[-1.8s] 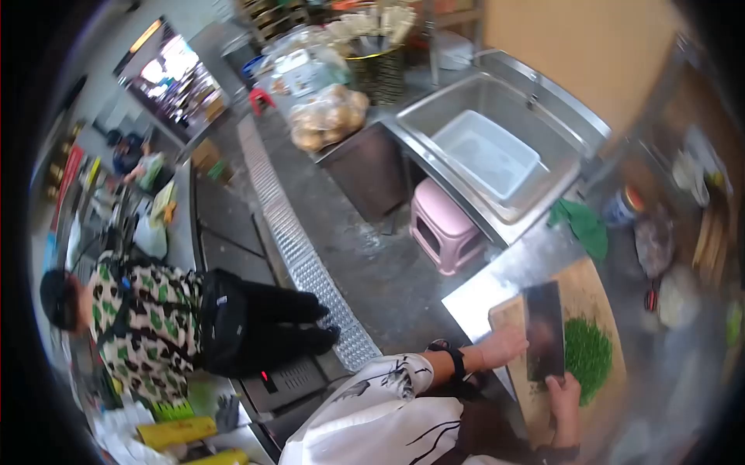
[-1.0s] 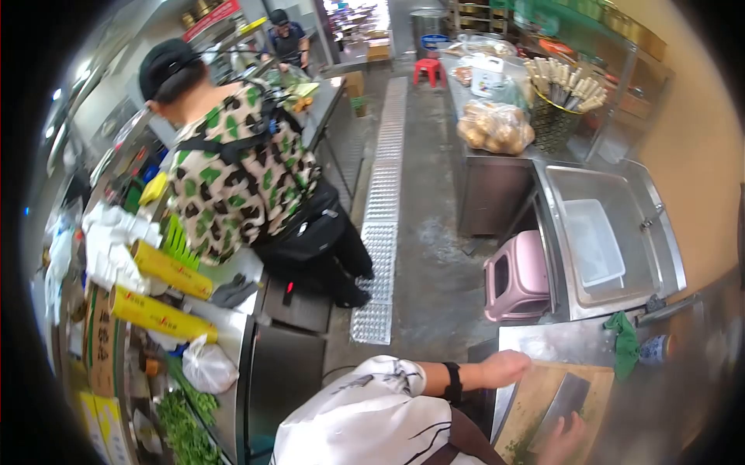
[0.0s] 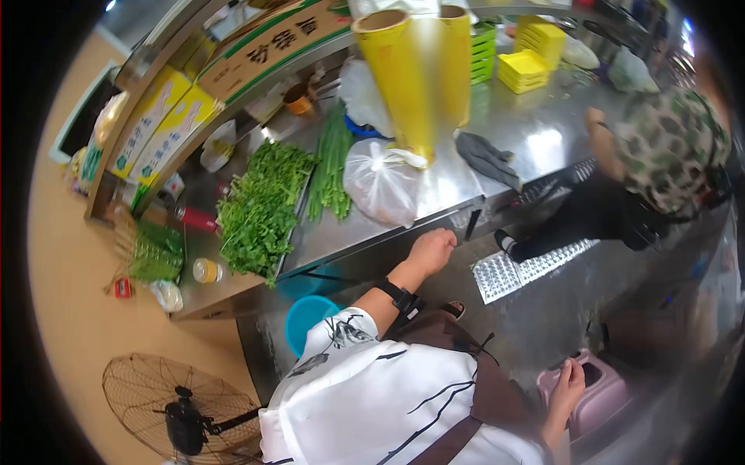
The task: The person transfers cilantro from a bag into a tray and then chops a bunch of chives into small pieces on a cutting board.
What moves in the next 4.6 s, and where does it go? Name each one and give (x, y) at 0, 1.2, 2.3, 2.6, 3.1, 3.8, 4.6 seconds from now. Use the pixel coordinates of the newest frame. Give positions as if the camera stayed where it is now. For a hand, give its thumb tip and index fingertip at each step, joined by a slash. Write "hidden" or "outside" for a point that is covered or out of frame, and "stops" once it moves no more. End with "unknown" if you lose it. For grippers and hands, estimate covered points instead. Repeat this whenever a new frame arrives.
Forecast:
white plastic bag with yellow print: hidden hidden outside (460, 12) (543, 132) (526, 209) (594, 251)
left hand: (451, 246)/(452, 244) (470, 80)/(455, 52) (446, 13)/(429, 18) (491, 41)/(451, 31) (526, 170)/(530, 163) (516, 147)/(534, 162) (582, 276)/(583, 265)
right hand: (568, 363)/(568, 362) (545, 289)/(551, 279) (546, 288)/(550, 283) (552, 293)/(556, 287) (583, 257)/(592, 240) (555, 228)/(544, 212) (593, 257)/(589, 259)

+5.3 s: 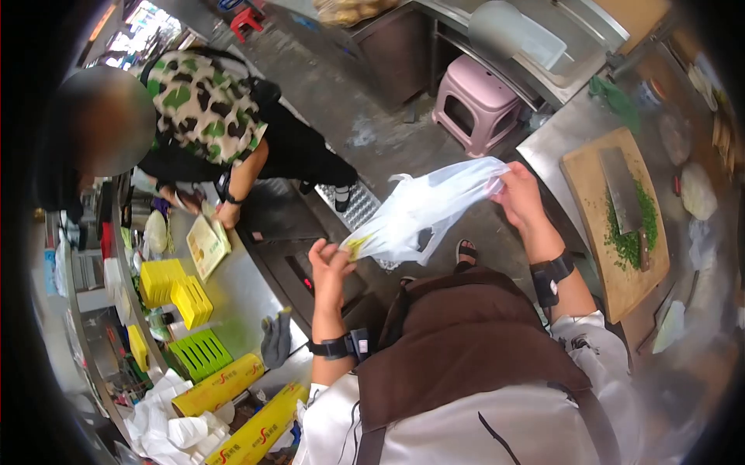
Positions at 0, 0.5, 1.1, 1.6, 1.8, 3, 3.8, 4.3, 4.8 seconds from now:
steel cleaver with wooden handle: (623, 195) (623, 195) (623, 195) (623, 195) (623, 195) (623, 195) (624, 196) (653, 246) (626, 299)
white plastic bag with yellow print: (421, 212) (515, 193) (573, 100) (635, 145) (643, 137) (654, 164) (654, 157) stops
left hand: (346, 247)/(326, 240) (475, 159)/(478, 155) (605, 43)/(623, 56) (654, 90)/(660, 66) (660, 137)/(667, 135) (661, 164)/(667, 160) (615, 138)/(619, 130) (620, 191)/(622, 170) (633, 244)/(640, 220)
right hand: (496, 170)/(499, 172) (570, 153)/(574, 145) (583, 118)/(586, 111) (654, 156)/(654, 164) (650, 159)/(653, 162) (678, 189)/(679, 181) (647, 244)/(650, 238) (644, 283)/(644, 284) (613, 326)/(610, 330)

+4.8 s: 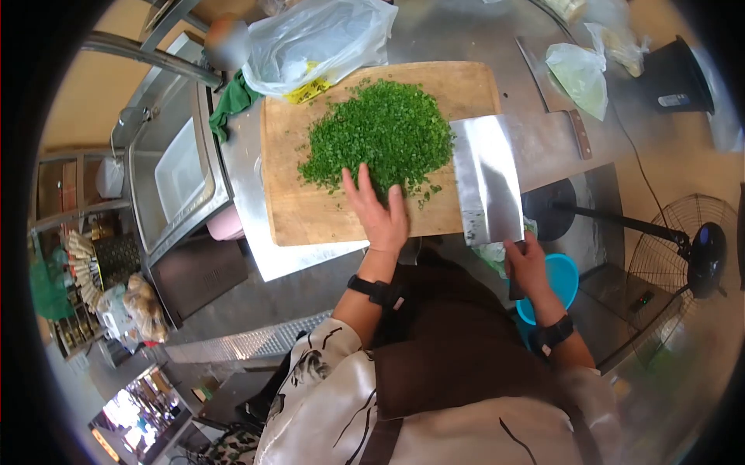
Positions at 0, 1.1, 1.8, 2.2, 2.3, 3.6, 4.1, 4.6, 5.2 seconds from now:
steel cleaver with wooden handle: (489, 184) (375, 113) (438, 130) (487, 140) (475, 145) (343, 86) (343, 68) (378, 90) (455, 107)
chopped green chives: (377, 137) (324, 55) (359, 118) (359, 118) (359, 118) (328, 39) (321, 44) stops
left hand: (395, 188)/(362, 166) (350, 60)/(310, 34) (277, 77)/(288, 75) (316, 157)/(297, 146) (330, 152)/(312, 138) (330, 40)/(299, 24) (333, 50)/(346, 31) (301, 20)/(304, 13) (303, 130)/(291, 117)
right hand: (504, 242)/(508, 244) (383, 130)/(397, 134) (477, 183)/(480, 183) (508, 194)/(509, 196) (497, 198)/(500, 202) (350, 89)/(363, 96) (339, 60)/(348, 67) (422, 130)/(423, 122) (483, 156)/(482, 156)

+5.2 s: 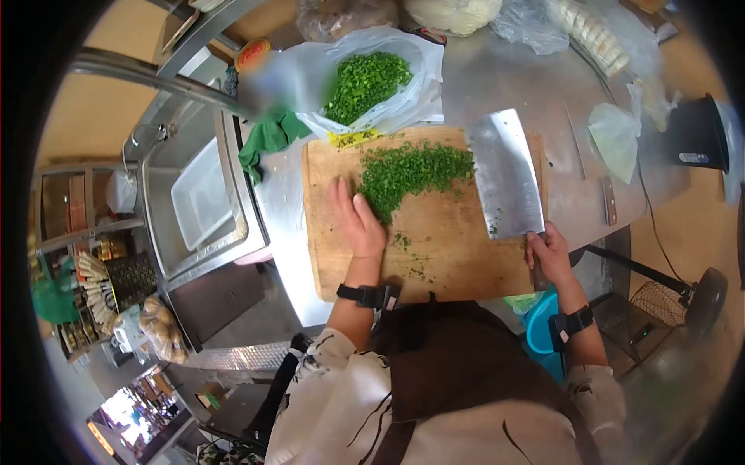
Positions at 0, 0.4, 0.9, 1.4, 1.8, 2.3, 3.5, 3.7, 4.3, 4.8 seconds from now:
steel cleaver with wooden handle: (506, 178) (436, 219) (432, 218) (400, 116) (389, 120) (469, 168) (403, 187) (400, 176) (365, 169) (428, 205)
left hand: (359, 197)/(343, 179) (403, 188)/(392, 168) (396, 167)/(384, 145) (393, 118)/(413, 93) (386, 88)/(403, 65) (337, 71)/(343, 76) (304, 211)/(313, 203) (325, 218)/(334, 211) (322, 226)/(319, 216) (358, 220)/(348, 197)
right hand: (529, 234)/(527, 233) (462, 264)/(469, 265) (460, 266)/(469, 269) (414, 131)/(414, 139) (419, 151)/(421, 155) (512, 252)/(519, 241) (477, 218)/(479, 207) (478, 208)/(480, 197) (443, 191)/(442, 181) (495, 256)/(497, 242)

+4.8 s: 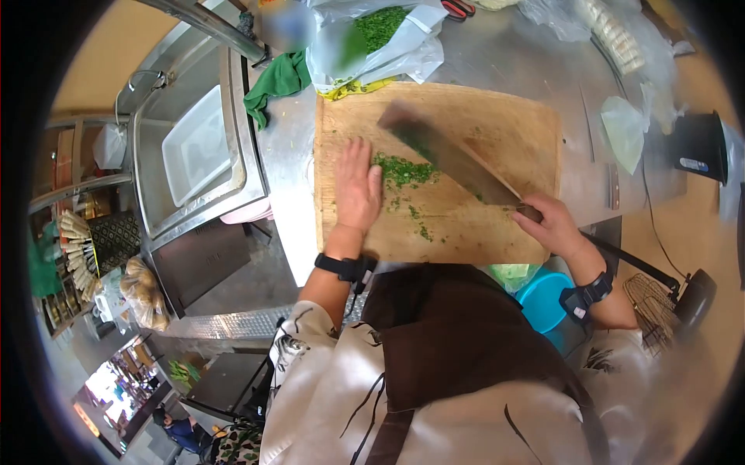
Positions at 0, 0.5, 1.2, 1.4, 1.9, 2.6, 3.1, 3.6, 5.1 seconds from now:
steel cleaver with wooden handle: (452, 159) (535, 196) (399, 178) (407, 128) (418, 31) (370, 5) (434, 79) (377, 44) (561, 250)
left hand: (375, 168)/(366, 143) (379, 216)/(343, 194) (392, 173)/(363, 146) (403, 115)/(361, 73) (366, 11)/(364, 6) (326, 32)/(368, 17) (318, 17)/outside (314, 18)/(341, 12) unknown
right hand: (516, 217)/(519, 204) (543, 258)/(542, 254) (427, 242)/(436, 245) (432, 209)/(441, 212) (439, 102)/(442, 104) (414, 67)/(408, 67) (483, 145)/(477, 136) (450, 105)/(456, 110) unknown

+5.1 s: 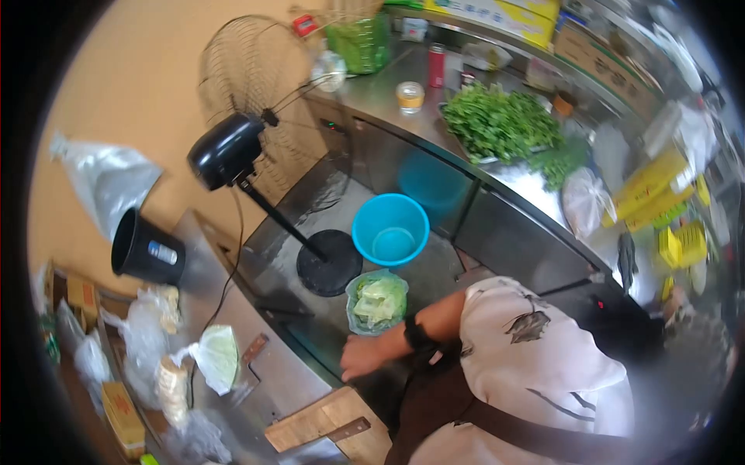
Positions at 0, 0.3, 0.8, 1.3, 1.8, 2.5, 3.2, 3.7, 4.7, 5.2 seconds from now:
bunch of cilantro: (484, 123) (484, 123) (484, 123) (484, 123) (484, 123) (481, 115) (479, 82) (490, 124) stops

